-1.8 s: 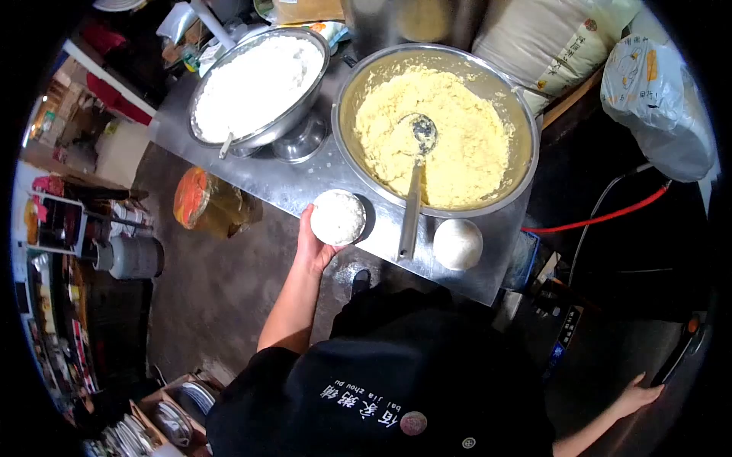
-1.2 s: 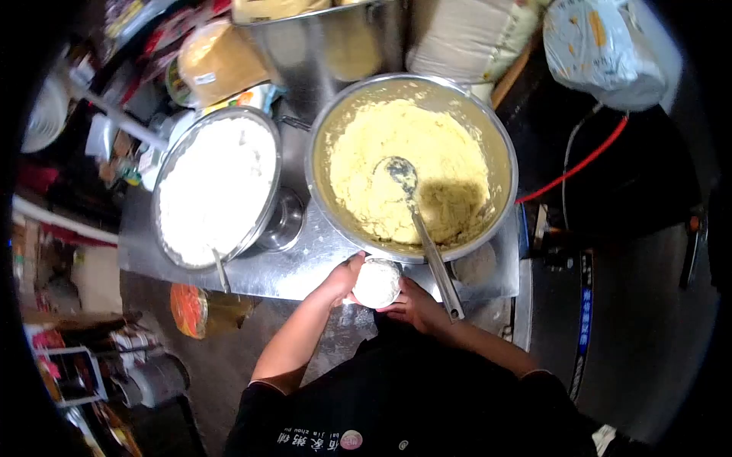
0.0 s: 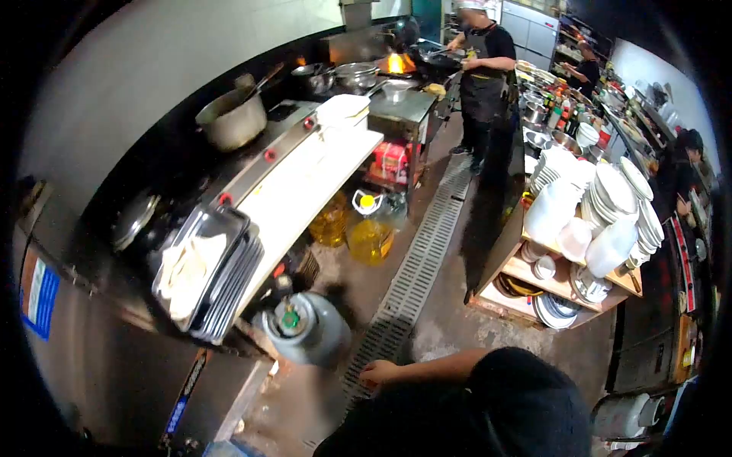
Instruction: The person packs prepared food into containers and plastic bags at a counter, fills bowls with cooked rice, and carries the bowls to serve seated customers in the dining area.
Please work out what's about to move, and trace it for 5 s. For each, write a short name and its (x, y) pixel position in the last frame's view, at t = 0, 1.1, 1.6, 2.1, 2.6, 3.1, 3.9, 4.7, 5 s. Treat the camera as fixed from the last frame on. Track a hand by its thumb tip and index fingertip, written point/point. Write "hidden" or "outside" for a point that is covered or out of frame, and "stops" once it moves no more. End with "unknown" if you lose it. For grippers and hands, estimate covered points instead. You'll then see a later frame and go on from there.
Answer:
clear plastic bag: hidden (354, 143) (366, 133) (368, 104) (367, 98) (372, 98) (356, 112) (343, 130) (345, 112)
left hand: (322, 380)/(322, 375) (368, 153)/(362, 160) (369, 132)/(359, 120) (356, 104)/(353, 101) (338, 102)/(341, 100) (358, 107)/(358, 109) (348, 110)/(348, 116) (333, 132)/(330, 128) (333, 114)/(339, 111)
right hand: (358, 379)/(362, 382) (436, 159)/(437, 167) (379, 135)/(373, 136) (377, 103)/(371, 99) (380, 89)/(379, 93) (377, 85)/(374, 91) (389, 74)/(387, 78) stops

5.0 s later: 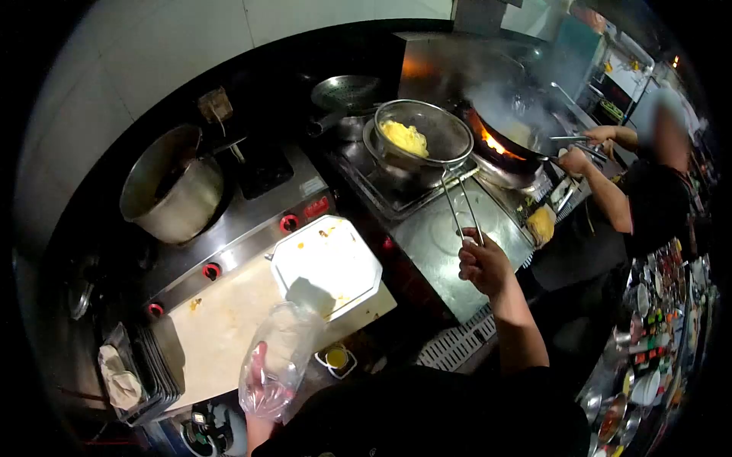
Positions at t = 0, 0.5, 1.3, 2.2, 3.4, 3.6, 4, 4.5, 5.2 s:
clear plastic bag: (278, 360) (223, 399) (206, 375) (188, 356) (170, 390) (179, 374) (214, 359) (209, 310) (231, 307)
wire-handled metal mesh strainer: (423, 133) (414, 145) (305, 322) (238, 321) (248, 306) (254, 304) (242, 309) stops
yellow fried egg: (405, 138) (390, 151) (287, 329) (247, 348) (245, 324) (249, 321) (231, 318) (231, 318) hidden
left hand: (242, 373)/(266, 355) (213, 442)/(224, 413) (210, 391)/(214, 371) (189, 357)/(194, 345) (160, 386)/(162, 372) (174, 376)/(174, 358) (200, 347)/(214, 341) (197, 316)/(194, 311) (228, 318)/(228, 320)
right hand: (465, 240)/(461, 233) (407, 272)/(412, 263) outside outside (276, 414)/(279, 409) (275, 412)/(283, 407) (228, 347)/(235, 340) (222, 312)/(226, 303) (245, 318)/(246, 309)

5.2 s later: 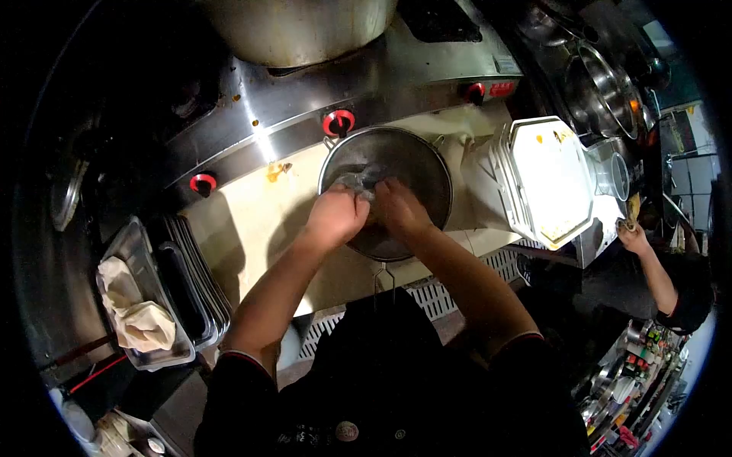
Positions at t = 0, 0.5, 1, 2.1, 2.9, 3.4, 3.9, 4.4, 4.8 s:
clear plastic bag: (359, 186) (366, 203) (307, 258) (279, 283) (301, 279) (289, 286) (291, 291) (289, 296) (295, 298)
yellow fried egg: hidden hidden (303, 252) (273, 287) (299, 287) (279, 284) (286, 288) (294, 291) (301, 294)
left hand: (361, 204)/(351, 206) (350, 209)/(351, 204) (283, 261)/(296, 263) (239, 305)/(226, 279) (289, 287)/(285, 287) (254, 296)/(256, 296) (283, 293)/(278, 273) (295, 310)/(283, 286) (267, 314)/(265, 305)
right hand: (380, 205)/(379, 192) (382, 215)/(382, 204) (325, 237)/(320, 261) (335, 250)/(324, 229) (318, 268)/(326, 263) (315, 259)/(324, 271) (300, 282)/(300, 272) (291, 326)/(272, 315) (374, 327)/(386, 333)

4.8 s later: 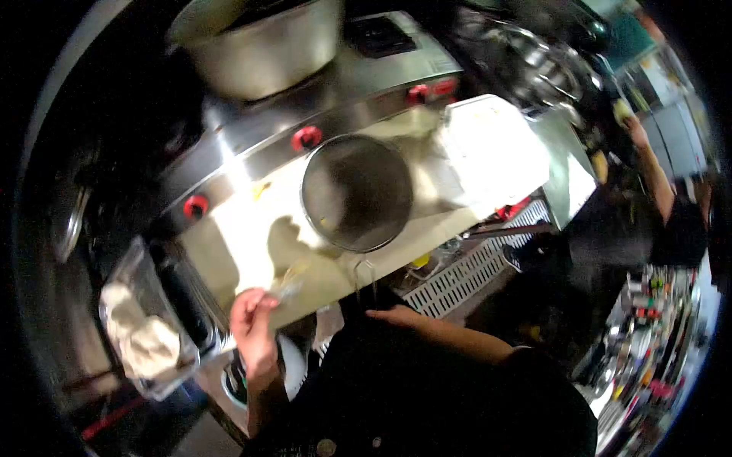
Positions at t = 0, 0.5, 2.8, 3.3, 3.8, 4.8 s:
clear plastic bag: (286, 283) (279, 303) hidden hidden hidden (498, 290)
wire-handled metal mesh strainer: (357, 193) (375, 184) (557, 69) stops
yellow fried egg: (291, 278) (290, 301) hidden hidden hidden hidden
left hand: (263, 302)/(260, 292) (230, 302)/(230, 294) unknown
right hand: (366, 316)/(380, 324) (399, 315)/(410, 317) unknown

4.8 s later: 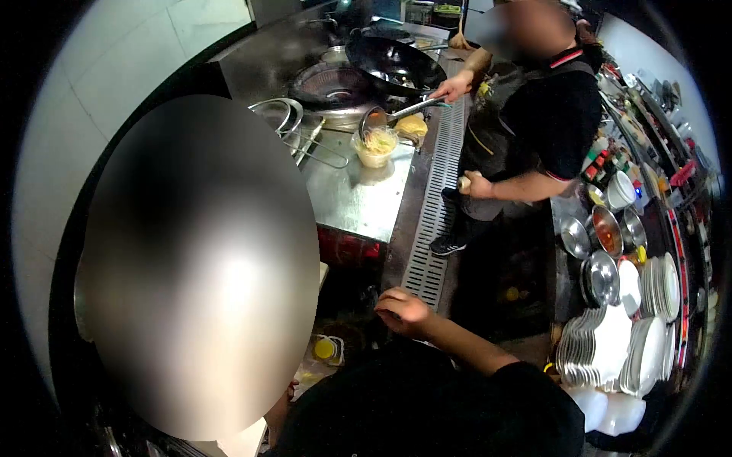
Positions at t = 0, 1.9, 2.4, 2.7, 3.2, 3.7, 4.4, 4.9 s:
clear plastic bag: (309, 372) hidden (337, 344) (338, 329) (332, 330) (339, 312) (343, 311) (336, 322)
left hand: (285, 379)/(286, 376) (315, 327)/(317, 324) (307, 346)/(308, 345) (309, 336)/(309, 334) (301, 330)/(303, 329) (301, 320)/(305, 319) (307, 319)/(309, 318) (304, 326)/(308, 325)
right hand: (383, 316)/(377, 309) (407, 265)/(403, 260) (399, 259)/(394, 253) (402, 259)/(397, 254) (420, 264)/(416, 260) (424, 257)/(420, 254) (434, 252)/(430, 248) (421, 227)/(417, 228)

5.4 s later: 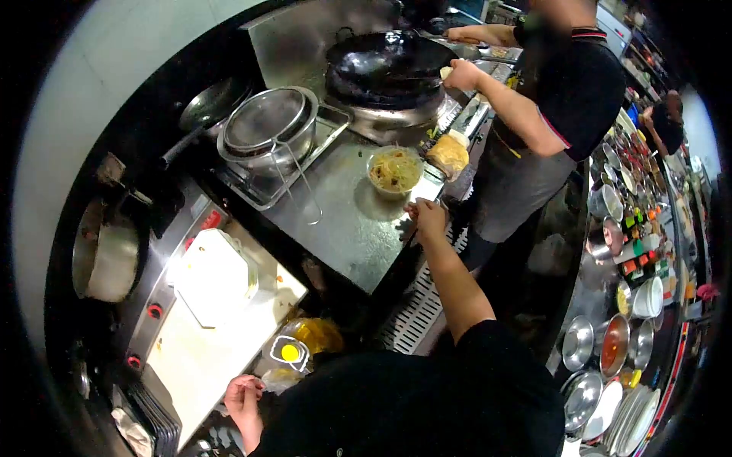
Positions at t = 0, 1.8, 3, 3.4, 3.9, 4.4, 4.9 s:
clear plastic bag: (278, 379) outside hidden hidden hidden hidden hidden
round clear plastic takeaway container: (395, 171) outside hidden hidden hidden hidden hidden
left hand: (249, 383)/(250, 380) outside unknown
right hand: (417, 199)/(411, 202) outside unknown

